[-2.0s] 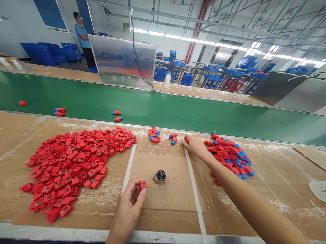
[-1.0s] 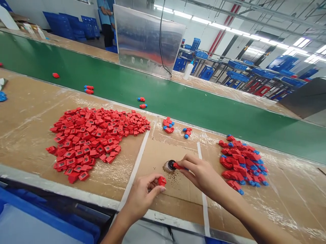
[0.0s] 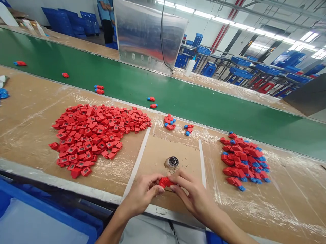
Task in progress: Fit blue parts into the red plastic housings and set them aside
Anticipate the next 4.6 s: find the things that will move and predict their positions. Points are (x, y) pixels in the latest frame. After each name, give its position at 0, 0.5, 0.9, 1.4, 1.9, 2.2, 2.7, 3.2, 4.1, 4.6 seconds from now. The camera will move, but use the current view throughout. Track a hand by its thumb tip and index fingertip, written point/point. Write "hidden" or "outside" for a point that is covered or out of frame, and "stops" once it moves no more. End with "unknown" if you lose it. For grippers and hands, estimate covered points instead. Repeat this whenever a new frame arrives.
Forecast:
red plastic housing: (162, 182) (175, 176) hidden hidden hidden hidden hidden hidden hidden hidden
red part with blue tip: (169, 181) (182, 174) hidden hidden hidden hidden hidden hidden hidden hidden
red plastic housing: hidden hidden hidden hidden (117, 146) (135, 151) (144, 153) (153, 172) (169, 176) (168, 180)
red part with blue tip: (153, 106) (153, 106) (153, 106) (153, 106) (172, 113) (192, 121) (196, 161) (185, 158) (178, 161) (178, 176)
left hand: (165, 188)/(170, 186) (157, 181)/(159, 169) unknown
right hand: (173, 184)/(167, 186) (189, 173)/(184, 170) (248, 149)/(244, 147) (175, 111)/(174, 109) (172, 113)/(173, 112) (190, 122)/(192, 127) (200, 165)/(197, 167) (189, 162)/(182, 155) (181, 164)/(178, 161) (183, 180)/(175, 172)

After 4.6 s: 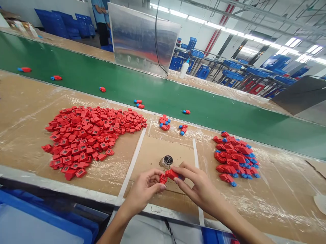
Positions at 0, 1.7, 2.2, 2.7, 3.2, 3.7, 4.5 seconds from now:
red part with blue tip: (186, 112) (186, 112) (189, 121) (191, 127) (192, 131) (194, 136) (197, 141)
red part with blue tip: (138, 102) (138, 102) (157, 97) (179, 111) (184, 124) stops
red part with blue tip: (140, 106) (140, 106) (140, 106) (179, 106) (186, 135) (186, 138) (187, 142)
red part with blue tip: (102, 89) (102, 89) (102, 89) (102, 89) (102, 89) (128, 89) hidden
right hand: (176, 178)/(169, 170) (210, 117)/(207, 111) (162, 108)/(161, 106) (179, 118)/(176, 118) (189, 139)/(184, 130) (135, 103)/(135, 100) (197, 161)/(191, 161)

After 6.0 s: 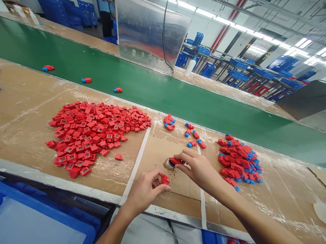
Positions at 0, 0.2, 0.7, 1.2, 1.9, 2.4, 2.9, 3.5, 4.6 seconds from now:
red part with blue tip: (192, 144) (192, 144) (192, 144) (192, 144) (192, 144) (192, 144) (192, 144) (194, 141) (176, 160)
red part with blue tip: (176, 161) (174, 160) (182, 168) (177, 182) (177, 183) hidden hidden hidden hidden
red plastic housing: (119, 157) (119, 157) (119, 157) (119, 157) (119, 157) (119, 157) (118, 154) (136, 161) (158, 171)
left hand: (170, 186)/(167, 184) (169, 186)/(167, 183) (169, 188)/(169, 183) (171, 189)/(173, 181) (166, 188)/(170, 189) (119, 149)/(117, 143) (120, 154)/(119, 152) (138, 165)/(137, 159) (161, 175)/(161, 170)
right hand: (177, 163)/(175, 162) (177, 163)/(176, 162) (184, 166)/(181, 162) (178, 182)/(174, 177) (174, 188)/(166, 188) (259, 154)/(253, 151) (245, 136)/(243, 132) (195, 143)/(193, 139) (177, 162)/(176, 159)

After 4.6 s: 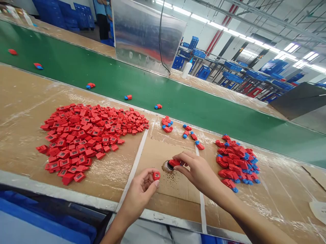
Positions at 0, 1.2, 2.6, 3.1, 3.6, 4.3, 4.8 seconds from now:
red part with blue tip: (175, 163) (178, 161) (165, 185) hidden hidden hidden hidden
red plastic housing: (156, 176) (161, 180) (160, 186) hidden hidden hidden hidden
red part with blue tip: (158, 106) (158, 106) (158, 106) (158, 106) (158, 106) (206, 141) (189, 166)
red plastic housing: hidden hidden hidden hidden (118, 140) (146, 158) (143, 164)
left hand: (159, 180)/(159, 174) (162, 185)/(164, 178) (161, 190)/(166, 186) unknown
right hand: (176, 166)/(174, 162) (178, 166)/(178, 163) (168, 190)/(165, 194) (264, 144)/(261, 141) (193, 114)/(193, 112) (198, 144)/(192, 140) (183, 165)/(178, 160)

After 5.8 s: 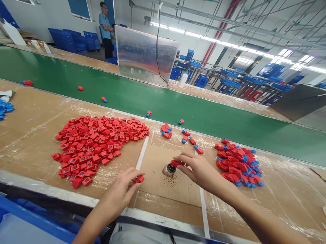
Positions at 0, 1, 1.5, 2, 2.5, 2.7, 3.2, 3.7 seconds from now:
red part with blue tip: (176, 163) (174, 184) (171, 189) (176, 186) hidden hidden hidden hidden
red plastic housing: (139, 179) (166, 187) (165, 190) (166, 188) hidden hidden hidden hidden
red part with blue tip: (181, 122) (181, 122) (181, 122) (181, 122) (181, 122) (181, 122) (214, 114) (207, 157)
red plastic housing: hidden hidden hidden hidden hidden hidden (141, 149) (146, 167)
left hand: (139, 181)/(146, 176) (170, 193)/(172, 185) (168, 195)/(172, 192) (170, 194)/(170, 189) (140, 134)/(137, 132) (139, 135)/(138, 135) (143, 146)/(142, 145) (153, 169)/(149, 166)
right hand: (178, 164)/(173, 163) (177, 187)/(171, 181) (174, 192)/(167, 194) (176, 191)/(169, 188) (255, 140)/(250, 138) (219, 126)/(219, 124) (203, 128)/(206, 128) (194, 164)/(189, 159)

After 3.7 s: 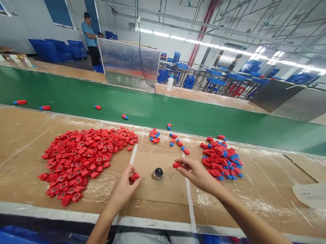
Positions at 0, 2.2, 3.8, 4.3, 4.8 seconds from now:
red part with blue tip: (177, 165) (178, 141) hidden hidden hidden
red part with blue tip: (98, 107) (98, 107) (121, 115) (158, 123) hidden
right hand: (178, 168)/(175, 164) (181, 140)/(179, 139) (121, 119)/(121, 118) (156, 129)/(157, 128) (175, 137)/(172, 137)

